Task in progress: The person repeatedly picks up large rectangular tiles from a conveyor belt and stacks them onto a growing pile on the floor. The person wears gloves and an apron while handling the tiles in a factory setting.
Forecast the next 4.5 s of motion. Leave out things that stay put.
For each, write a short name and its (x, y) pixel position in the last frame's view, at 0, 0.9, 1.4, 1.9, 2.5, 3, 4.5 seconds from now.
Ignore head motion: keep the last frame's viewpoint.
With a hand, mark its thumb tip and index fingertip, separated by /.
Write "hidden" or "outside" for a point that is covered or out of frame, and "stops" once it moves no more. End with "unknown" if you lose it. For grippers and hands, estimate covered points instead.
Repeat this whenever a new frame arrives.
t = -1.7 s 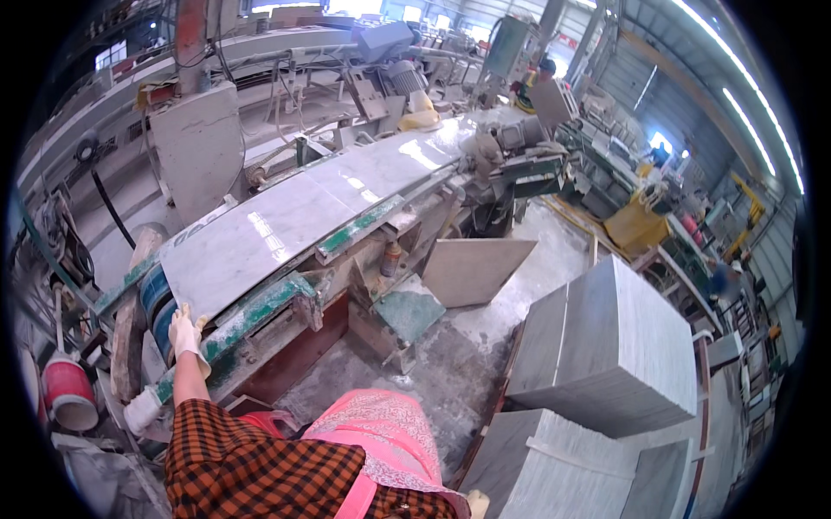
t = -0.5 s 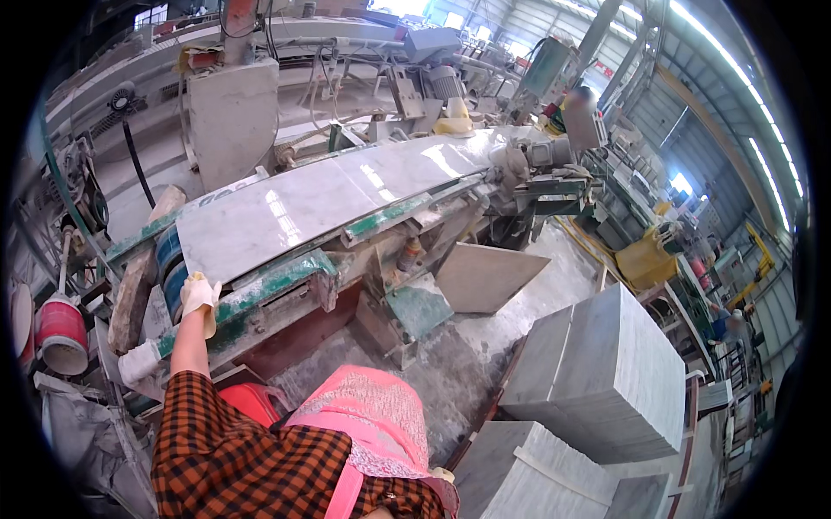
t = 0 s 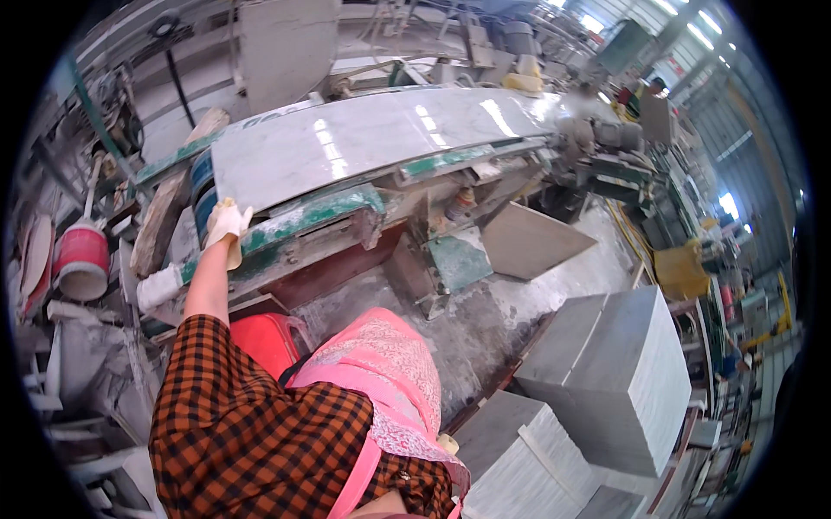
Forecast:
polished white marble tile: (309, 149) (296, 158) (303, 159) (305, 160) (302, 160) (298, 162) (290, 172)
left hand: (249, 209)/(232, 206) (243, 208)/(231, 213) (219, 197)/(204, 202) (214, 198)/(204, 204) (209, 198)/(200, 206) (206, 201)/(199, 210) (190, 210)/(179, 216)
right hand: (446, 436)/(436, 436) (456, 351)/(450, 356) (467, 355)/(463, 359) (473, 392)/(470, 392) (464, 413)/(464, 413) (464, 409)/(466, 409) (461, 409)/(458, 408)

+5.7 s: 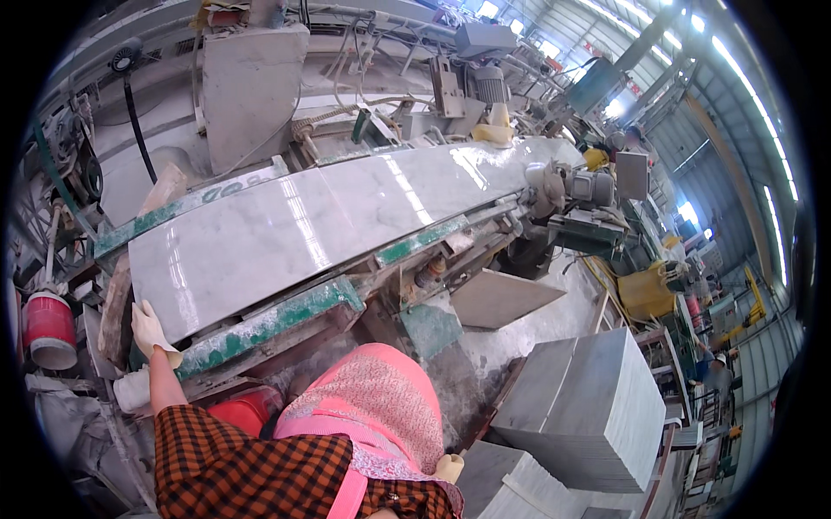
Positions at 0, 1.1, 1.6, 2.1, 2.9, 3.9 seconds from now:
polished white marble tile: (247, 243) (231, 255) (235, 265) (269, 268) (236, 259) outside
left hand: (143, 301)/(133, 304) (151, 294)/(125, 297) (147, 302)/(146, 304) (104, 319)/(113, 315) (112, 288)/(116, 301) (545, 413)/(545, 396)
right hand: (449, 459)/(449, 455) (379, 242)/(385, 238) (371, 250)/(348, 213) (345, 237)/(344, 244) (327, 255)/(326, 267) outside

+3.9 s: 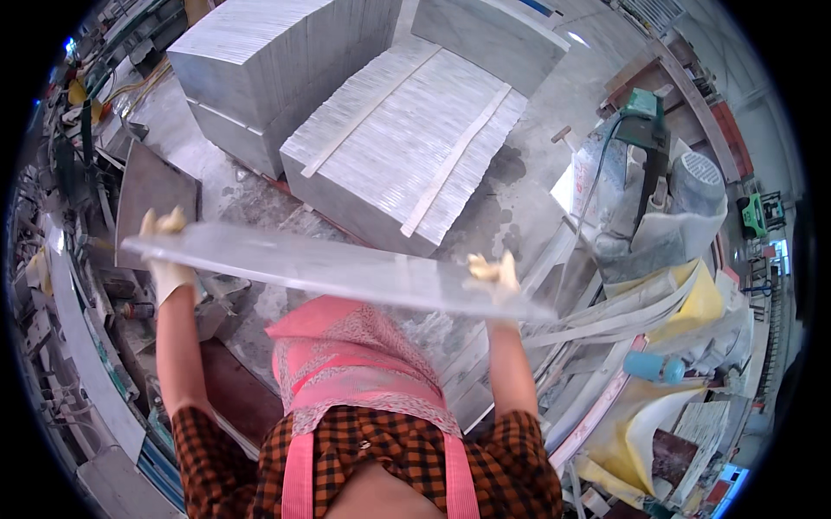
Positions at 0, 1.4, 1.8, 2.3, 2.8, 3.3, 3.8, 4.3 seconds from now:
polished white marble tile: (338, 270) (448, 69) (451, 66) (489, 41) (480, 36) stops
left hand: (158, 218)/(156, 211) (359, 29)/(365, 25) (364, 29)/(371, 26) outside (325, 183)/(324, 195) (318, 181)/(305, 164) (220, 389)/(222, 367) (238, 467)/(231, 454)
right hand: (502, 256)/(481, 254) (533, 123)/(526, 128) (530, 117)/(525, 126) (550, 93)/(535, 98) (492, 141)/(476, 149) (337, 166)/(329, 199) (278, 218)/(299, 233) (353, 162)/(353, 177)

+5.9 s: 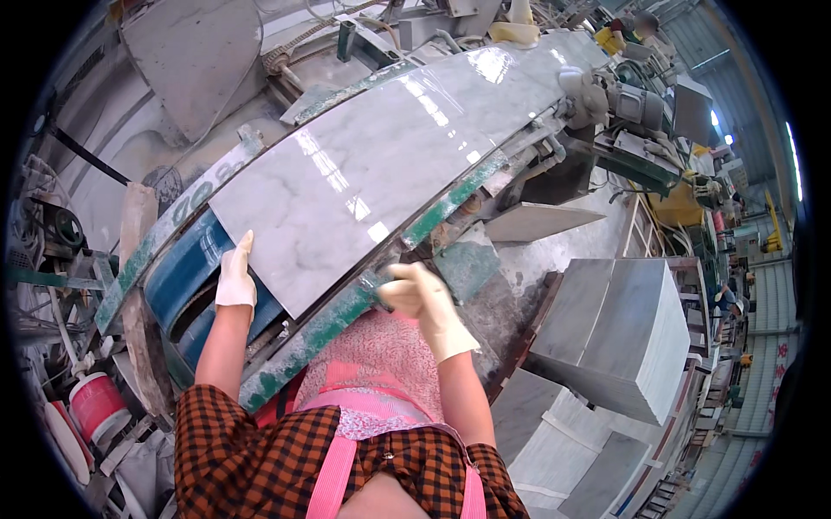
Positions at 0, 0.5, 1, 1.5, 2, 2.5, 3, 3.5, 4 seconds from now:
polished white marble tile: (340, 195) (320, 239) (379, 353) (412, 343) (413, 346) (418, 357) (414, 343) (431, 303) (446, 295)
left hand: (247, 233)/(260, 237) (215, 304)/(226, 290) (317, 431)/(330, 399) (375, 437)/(407, 407) (359, 436)/(407, 427) (366, 436)/(406, 428) (372, 452)/(386, 403) (476, 461)/(456, 415) (522, 467)/(490, 419)
right hand: (421, 266)/(397, 274) (309, 327)/(295, 309) (454, 434)/(401, 385) (446, 449)/(453, 405) (468, 458)/(469, 404) (517, 445)/(482, 414) (518, 384)/(506, 372) (500, 378)/(485, 365) (491, 377)/(485, 370)

